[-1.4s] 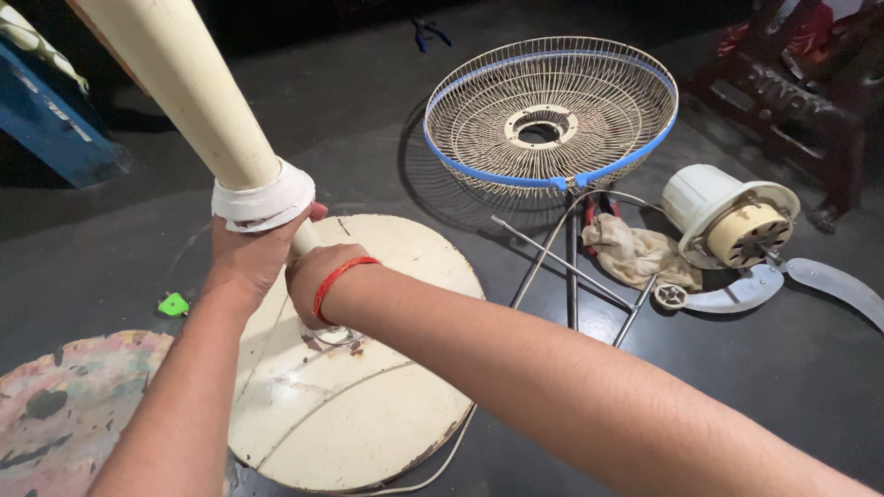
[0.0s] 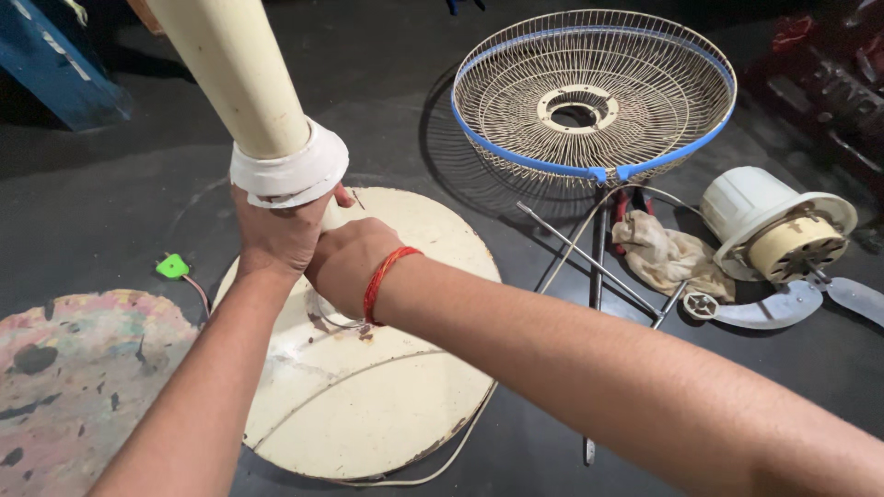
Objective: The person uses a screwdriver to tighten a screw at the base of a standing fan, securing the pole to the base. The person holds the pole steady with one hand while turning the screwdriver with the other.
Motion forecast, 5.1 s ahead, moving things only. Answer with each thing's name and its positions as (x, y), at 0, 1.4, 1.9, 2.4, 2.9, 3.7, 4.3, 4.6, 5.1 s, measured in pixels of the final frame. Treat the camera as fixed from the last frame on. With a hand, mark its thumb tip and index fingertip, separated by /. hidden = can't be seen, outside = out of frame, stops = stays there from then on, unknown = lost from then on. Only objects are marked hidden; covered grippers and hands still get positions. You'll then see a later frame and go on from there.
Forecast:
blue-handled screwdriver: hidden hidden (372, 293) (370, 273) (368, 263) (369, 274) (370, 283) (347, 309) hidden
white plastic pole collar: (290, 168) (311, 179) (319, 166) (320, 176) (320, 171) (321, 172) (327, 174) (331, 171) (336, 176)
left hand: (339, 174)/(328, 161) (356, 191)/(328, 165) (360, 183)/(314, 160) (367, 181)/(337, 152) (372, 187)/(340, 152) (373, 192)/(353, 160) (372, 193)/(354, 161) (371, 190)/(351, 157) (381, 195)/(363, 153)
right hand: (356, 291)/(340, 283) (344, 308)/(367, 293) (365, 217)/(353, 254) (341, 259)/(357, 296) (336, 265)/(366, 288) (342, 281)/(365, 294) (333, 257)/(343, 283) (335, 252)/(325, 288) (336, 251)/(344, 296)

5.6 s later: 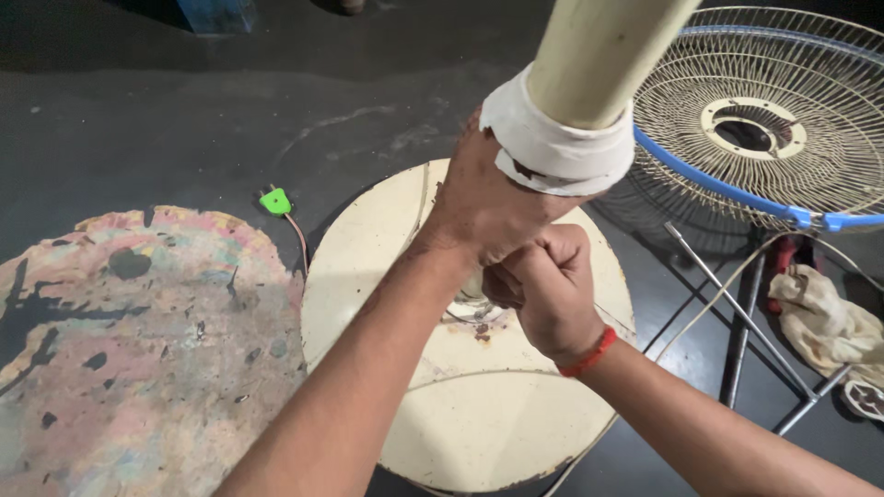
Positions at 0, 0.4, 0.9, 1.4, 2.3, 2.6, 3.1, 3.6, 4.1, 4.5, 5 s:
blue-handled screwdriver: hidden hidden hidden (508, 302) (486, 310) (499, 298) (520, 278) (552, 259) (587, 240) (588, 234) (610, 296)
white plastic pole collar: (557, 142) (566, 142) (549, 134) (537, 142) (535, 144) (541, 145) (559, 144) (565, 140) (531, 151) (512, 192) (504, 229)
left hand: (600, 189)/(570, 107) (602, 191)/(570, 103) (603, 182)/(570, 101) (590, 173)/(571, 123) (583, 174)/(561, 125) (584, 184)/(557, 116) (600, 191)/(586, 119) (602, 194)/(589, 119) (572, 191)/(552, 148) (527, 246)/(495, 194) (457, 315)/(454, 290)
right hand: (511, 244)/(530, 287) (529, 265)/(565, 297) (523, 264)/(568, 287) (499, 253)/(484, 278) (494, 244)/(462, 279) (499, 242)/(481, 300) (486, 261)/(504, 300) (505, 254)/(539, 295) (538, 227)/(543, 266) (536, 240)/(544, 214) (537, 246)/(540, 232)

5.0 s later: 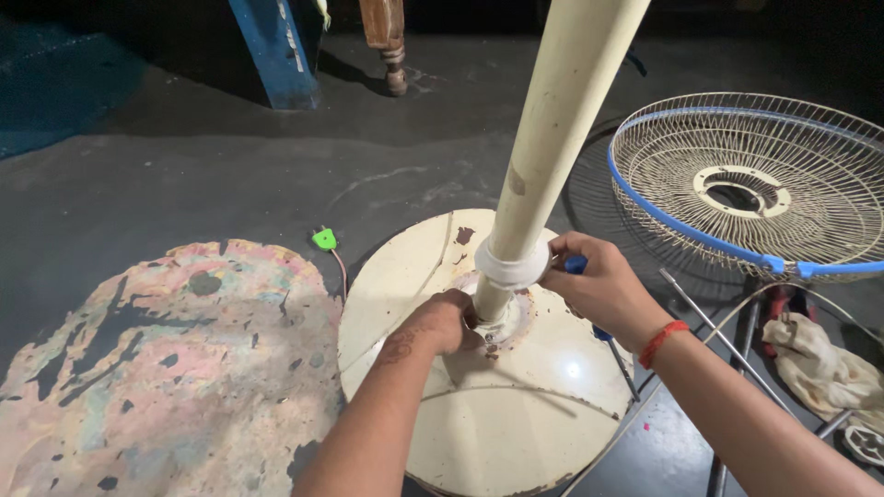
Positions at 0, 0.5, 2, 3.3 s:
blue-handled screwdriver: (597, 320) (607, 327) (624, 363) (595, 353)
white plastic pole collar: (511, 264) (495, 297) (495, 299) (519, 232)
left hand: (474, 340)/(472, 319) (476, 328)/(467, 304) (489, 336)/(473, 311) (551, 269)/(521, 220)
right hand: (537, 278)/(541, 268) (552, 293)/(548, 287) (571, 361)/(582, 363) (568, 361)/(577, 356)

